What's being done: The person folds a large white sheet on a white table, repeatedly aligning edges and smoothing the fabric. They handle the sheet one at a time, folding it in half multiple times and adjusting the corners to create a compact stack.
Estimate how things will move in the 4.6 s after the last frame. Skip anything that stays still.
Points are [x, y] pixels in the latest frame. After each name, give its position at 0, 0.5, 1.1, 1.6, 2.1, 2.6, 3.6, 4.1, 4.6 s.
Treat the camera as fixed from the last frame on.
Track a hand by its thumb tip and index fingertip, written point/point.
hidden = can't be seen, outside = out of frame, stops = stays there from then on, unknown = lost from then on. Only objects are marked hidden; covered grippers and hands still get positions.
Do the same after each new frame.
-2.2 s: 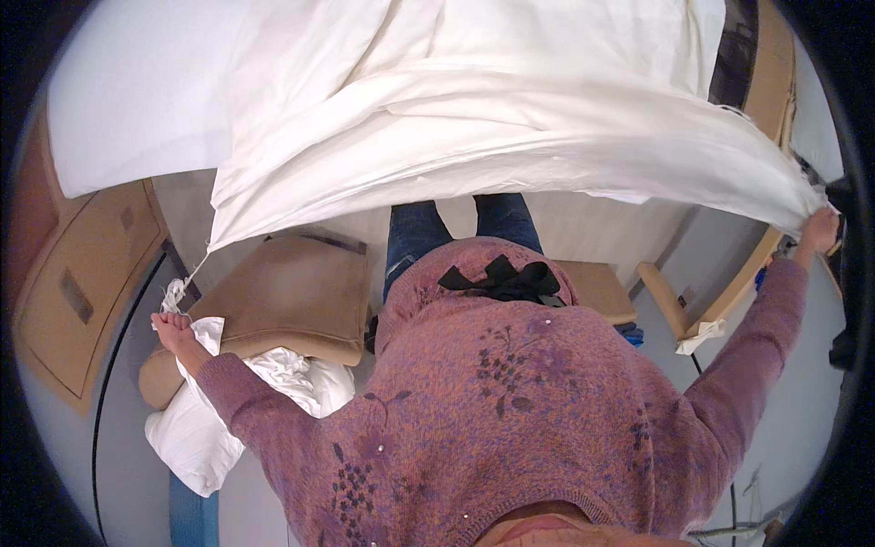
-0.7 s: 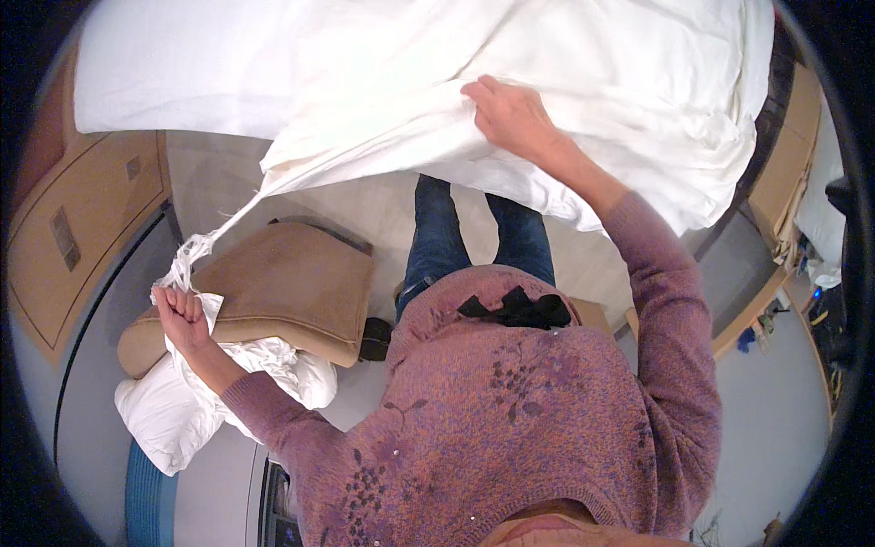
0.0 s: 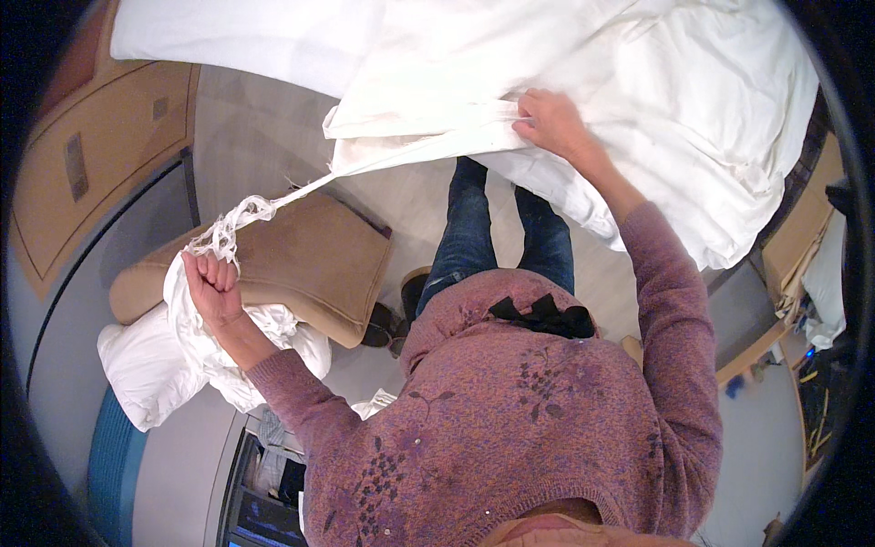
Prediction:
large white sheet: [561, 89] [561, 87] [552, 69] [561, 70] [597, 41] [615, 66] [631, 67] [614, 86] [614, 86]
torn white fabric strip: [239, 222] [247, 232] [261, 246] [255, 233] [325, 194] [310, 164] [226, 214] [217, 104] [422, 86]
left hand: [182, 253]/[201, 273] [191, 268]/[210, 284] [192, 309]/[219, 327] [191, 278]/[215, 299] [266, 212]/[280, 225] [277, 172]/[281, 188] [171, 226]/[179, 234] [165, 108]/[176, 118] [435, 100]/[446, 101]
right hand: [524, 124]/[528, 116] [491, 133]/[484, 124] [483, 132]/[483, 131] [505, 146]/[506, 145] [623, 172]/[620, 150] [658, 181]/[653, 167] [683, 101]/[682, 90] [640, 384]/[616, 374] outside

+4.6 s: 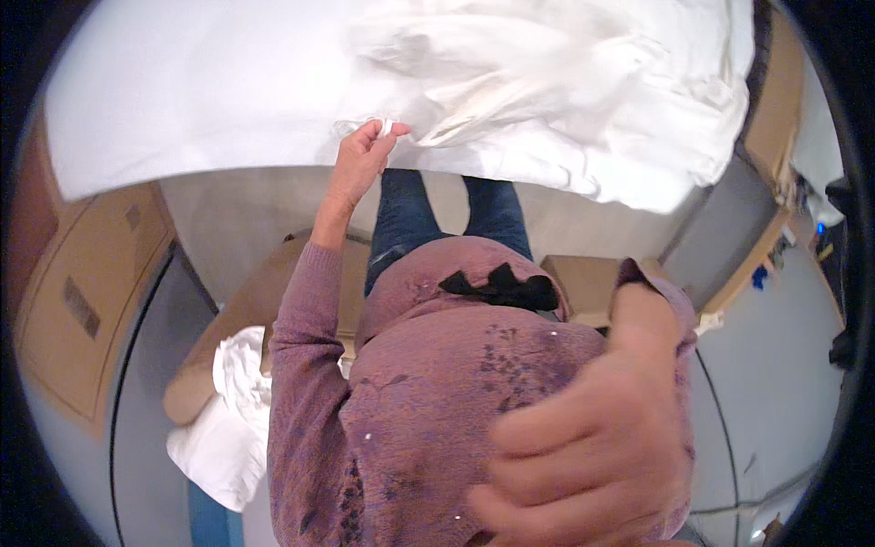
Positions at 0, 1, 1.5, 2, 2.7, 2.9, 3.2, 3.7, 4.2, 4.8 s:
large white sheet: [547, 68] [560, 93] [553, 92] [557, 93] [543, 99] [534, 94] [529, 85] [557, 68] [597, 61] [532, 76]
torn white fabric strip: [376, 130] [481, 167] [475, 158] [475, 174] [358, 67] [316, 28] outside outside outside [564, 6]
left hand: [394, 139]/[403, 135] [480, 178]/[477, 184] [474, 167]/[466, 175] [471, 179]/[455, 181] [349, 71]/[336, 72] [303, 29]/[292, 27] outside outside outside [468, 97]/[448, 83]
right hand: outside/[499, 533] [485, 187]/[492, 158] [490, 174]/[495, 167] [483, 191]/[497, 189] [508, 187]/[520, 188] [503, 180]/[512, 180] [491, 175]/[499, 177] [501, 135]/[503, 120] outside outside

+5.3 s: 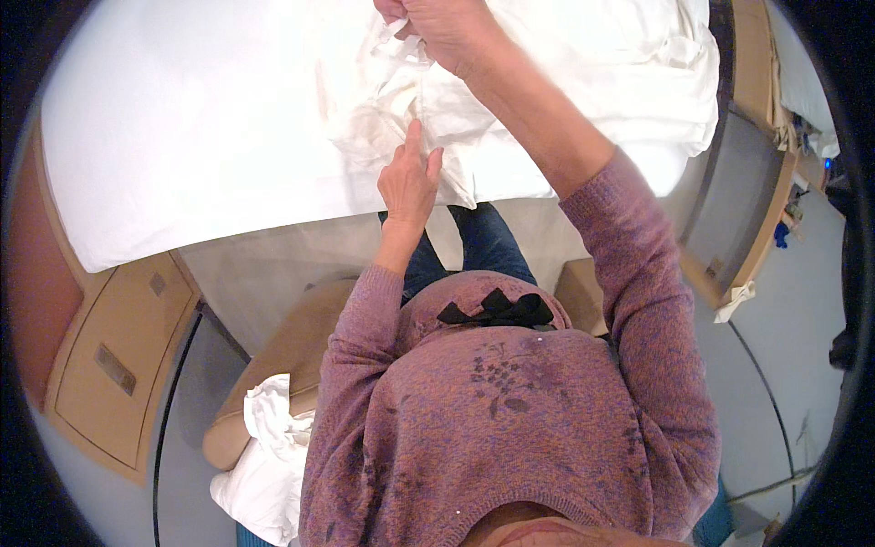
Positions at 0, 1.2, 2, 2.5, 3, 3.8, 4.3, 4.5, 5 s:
large white sheet: [472, 96] [516, 58] [516, 64] [512, 62] [520, 60] [584, 74] [600, 76] [593, 66] [608, 52]
torn white fabric strip: [406, 38] [583, 14] [763, 166] [758, 166] [786, 234] [653, 157] [623, 189] [736, 164] [787, 222]
left hand: [437, 154]/[417, 130] [375, 201]/[367, 190] [226, 188]/[223, 188] [444, 126]/[437, 79] [442, 95]/[450, 87] [535, 120]/[549, 108] [547, 124]/[559, 114] [506, 114]/[506, 105] [604, 138]/[614, 105]
right hand: outside [570, 15]/[571, 15] [770, 172]/[773, 169] [780, 162]/[766, 145] [808, 245]/[805, 238] [655, 161]/[647, 148] [619, 157]/[609, 157] [735, 167]/[727, 162] [797, 228]/[792, 223]

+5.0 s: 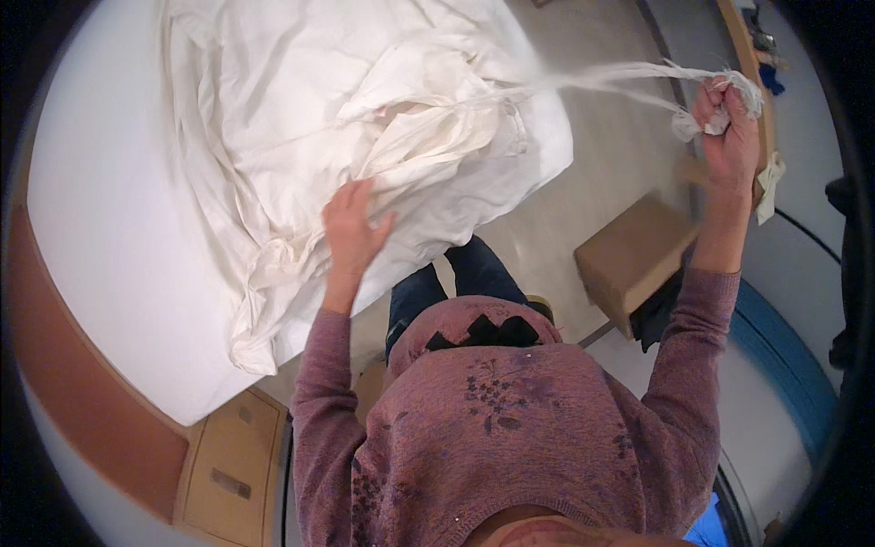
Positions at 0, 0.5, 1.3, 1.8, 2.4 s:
torn white fabric strip: [711, 98] [732, 148] [711, 205] [587, 240] [573, 252]
left hand: [389, 214]/[371, 182] [458, 155]/[450, 139] [380, 168]/[365, 153] [339, 86]/[344, 92] [308, 119]/[329, 127]
right hand: [735, 91]/[720, 91] [778, 134]/[767, 138] [710, 196]/[708, 209] [595, 234]/[594, 238] [569, 250]/[569, 257]

